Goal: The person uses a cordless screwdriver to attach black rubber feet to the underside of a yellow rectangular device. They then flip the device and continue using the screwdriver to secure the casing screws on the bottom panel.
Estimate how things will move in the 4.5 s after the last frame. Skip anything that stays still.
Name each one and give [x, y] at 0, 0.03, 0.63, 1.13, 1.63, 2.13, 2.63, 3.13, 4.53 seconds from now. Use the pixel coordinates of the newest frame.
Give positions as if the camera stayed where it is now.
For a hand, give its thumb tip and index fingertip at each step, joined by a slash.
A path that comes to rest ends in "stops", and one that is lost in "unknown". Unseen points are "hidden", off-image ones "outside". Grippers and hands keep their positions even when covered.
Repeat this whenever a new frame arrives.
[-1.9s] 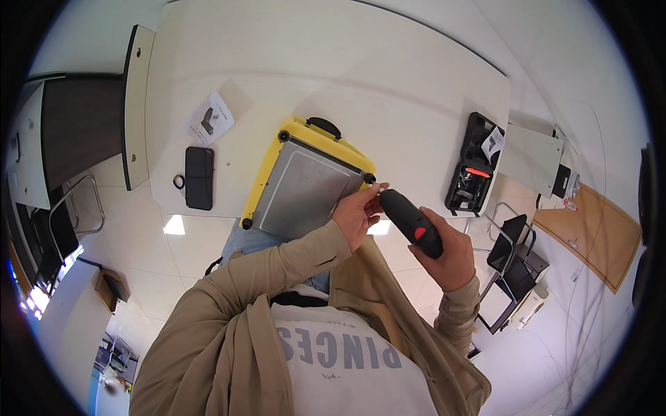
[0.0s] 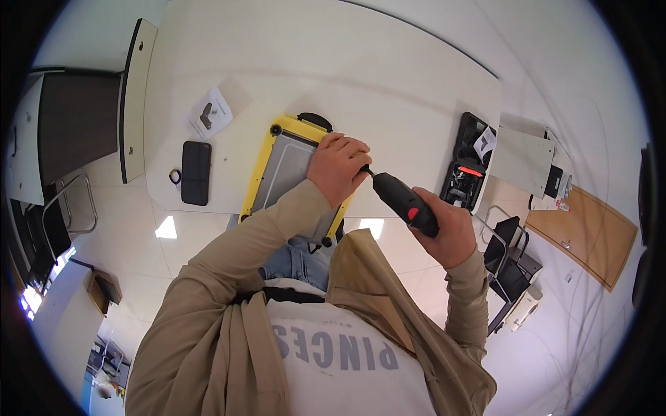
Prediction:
metal screwdriver bit: [368, 172] [368, 172] [366, 170] [367, 169] [368, 170] [369, 169] [368, 169] [368, 168] [366, 157]
right hand: [415, 225]/[417, 191] [415, 225]/[417, 190] [417, 215]/[416, 187] [414, 216]/[413, 185] [412, 221]/[411, 188] [411, 224]/[410, 191] [413, 219]/[412, 187] [407, 223]/[414, 192] [395, 210]/[394, 207]

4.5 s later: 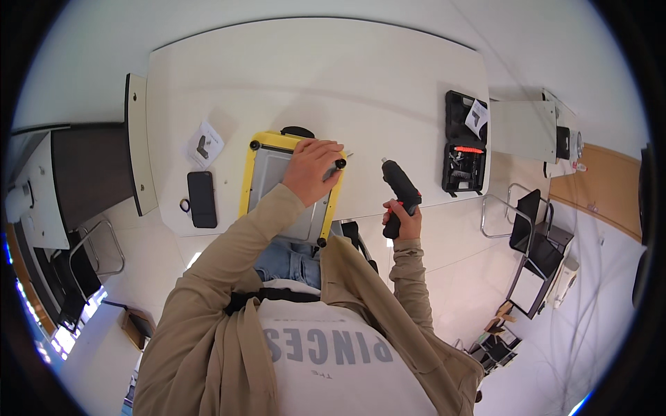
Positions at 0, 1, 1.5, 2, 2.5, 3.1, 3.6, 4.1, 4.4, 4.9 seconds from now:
black and red cordless screwdriver: [402, 188] [384, 215] [383, 217] [400, 208] [404, 205] [395, 221] [403, 228] [399, 218] [390, 215] [352, 265]
metal screwdriver bit: [349, 155] [349, 155] [349, 155] [370, 162] [388, 169] [385, 193] [386, 214] [361, 216] [349, 228] [300, 291]
left hand: [336, 172]/[342, 157] [334, 164]/[336, 154] [367, 184]/[369, 177] [337, 145]/[333, 139] [385, 164]/[383, 163] [378, 191]/[378, 187] [376, 214]/[378, 212] [354, 217]/[362, 211] [346, 229]/[356, 225] [302, 285]/[302, 284]
right hand: [393, 202]/[393, 199] [377, 225]/[374, 222] [374, 226]/[373, 223] [394, 221]/[392, 216] [404, 224]/[392, 221] [394, 245]/[385, 224] [398, 252]/[390, 227] [397, 245]/[389, 215] [388, 243]/[378, 212] [352, 283]/[345, 265]

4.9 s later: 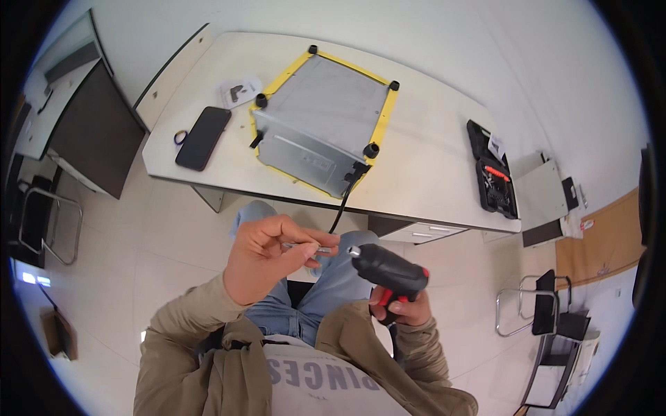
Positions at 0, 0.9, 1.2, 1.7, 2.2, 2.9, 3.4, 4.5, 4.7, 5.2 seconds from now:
black and red cordless screwdriver: [390, 272] [356, 285] [344, 275] [360, 284] [433, 217] [427, 172] [419, 174] [425, 180] stops
metal screwdriver bit: [310, 249] [304, 264] [301, 249] [325, 248] [418, 172] [430, 143] [424, 143] stops
left hand: [313, 247]/[314, 247] [311, 265]/[313, 267] [303, 250]/[305, 254] [329, 253]/[325, 263] [308, 247]/[317, 248] [334, 213]/[327, 200] [346, 188]/[332, 173] [281, 185]/[241, 148] [284, 183]/[247, 145] [286, 148]/[258, 92]
right hand: [390, 309]/[378, 277] [357, 310]/[350, 289] [346, 300]/[337, 282] [360, 310]/[346, 289] [417, 236]/[421, 226] [418, 188]/[439, 166] [412, 192]/[430, 167] [340, 181]/[379, 126] [343, 183]/[368, 133] [369, 181]/[387, 135]

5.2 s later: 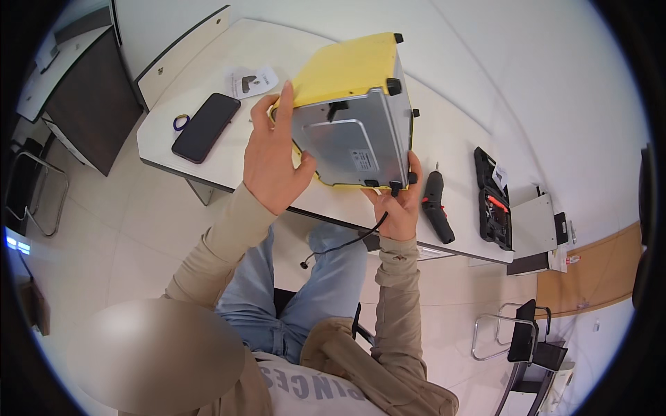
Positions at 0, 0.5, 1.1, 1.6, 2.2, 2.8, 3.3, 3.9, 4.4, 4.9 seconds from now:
black and red cordless screwdriver: [435, 205] [435, 205] [435, 205] [435, 205] [435, 205] [435, 205] [434, 199] [454, 208] [353, 275] [354, 273]
yellow and gray box-shaped appliance: [349, 114] [358, 107] [396, 109] [374, 95] [376, 98] [380, 107] stops
metal screwdriver bit: [437, 165] [437, 165] [437, 165] [437, 165] [437, 165] [437, 165] [437, 165] [446, 168] [328, 220] [331, 217]
small metal screw: hidden hidden [301, 190] [301, 190] [301, 190] [301, 190] [304, 172] [317, 171] [329, 196] [328, 202]
left hand: [303, 152]/[284, 85] [310, 137]/[318, 71] [380, 94]/[413, 53] [421, 133]/[453, 121] [416, 151]/[443, 143] [302, 195]/[303, 179] [301, 177]/[304, 174] [309, 172]/[311, 169] [316, 196]/[326, 195] [314, 201]/[326, 203]
right hand: [383, 199]/[406, 153] [377, 188]/[398, 148] [367, 174]/[374, 149] [340, 159]/[324, 147] [345, 175]/[336, 162] [430, 224]/[448, 209] [430, 223]/[448, 200] [438, 230]/[445, 222] [341, 298]/[357, 282] [339, 297]/[356, 281]

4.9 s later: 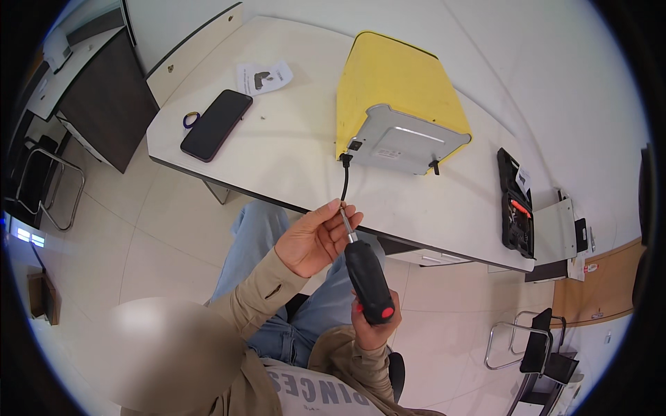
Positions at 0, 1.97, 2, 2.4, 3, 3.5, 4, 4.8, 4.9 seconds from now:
black and red cordless screwdriver: [368, 280] [336, 227] [336, 226] [338, 226] [342, 222] [347, 220] [349, 222] [342, 223] [342, 223]
metal screwdriver bit: [346, 220] [345, 166] [345, 165] [343, 165] stops
left hand: [328, 203]/[341, 205] [341, 157]/[351, 166] [341, 157]/[351, 166] [339, 156]/[350, 164] [339, 147]/[342, 168] [354, 13]/[347, 20] [392, 53]/[374, 34] stops
right hand: [352, 305]/[370, 288] [305, 253]/[334, 244] [305, 253]/[335, 243] [308, 252]/[335, 243] [314, 249]/[340, 241] [324, 244]/[349, 235] [327, 246]/[358, 230] [321, 245]/[357, 221] [321, 245]/[358, 220]

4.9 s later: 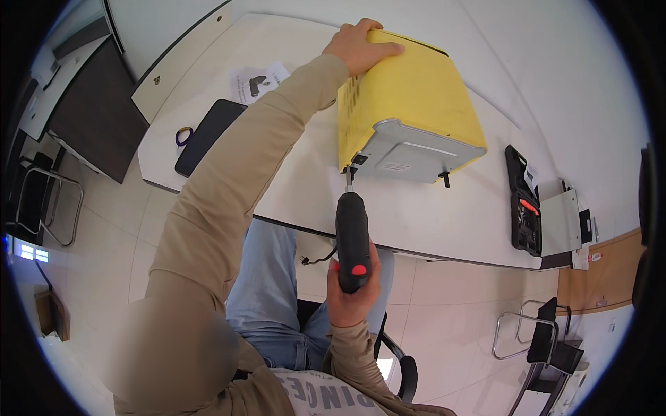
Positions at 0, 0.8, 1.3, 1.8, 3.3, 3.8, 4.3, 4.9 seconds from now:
black and red cordless screwdriver: [353, 240] [359, 240] [407, 241] [470, 219] [460, 215] [458, 222] [383, 292] [382, 302]
metal screwdriver bit: [349, 177] [351, 176] [411, 181] [477, 165] [463, 164] [470, 170] [384, 231] [377, 242]
left hand: [400, 52]/[376, 29] [394, 47]/[371, 25] [331, 153]/[326, 145] [339, 165]/[334, 156] [240, 129]/[239, 129] [228, 121]/[229, 120] [331, 213]/[337, 210] [376, 224]/[379, 231]
right hand: [331, 263]/[369, 237] [340, 266]/[375, 238] [379, 262]/[415, 246] [447, 229]/[454, 221] [440, 228]/[446, 224] [438, 234]/[445, 229] [365, 316]/[392, 290] [367, 324]/[398, 300]

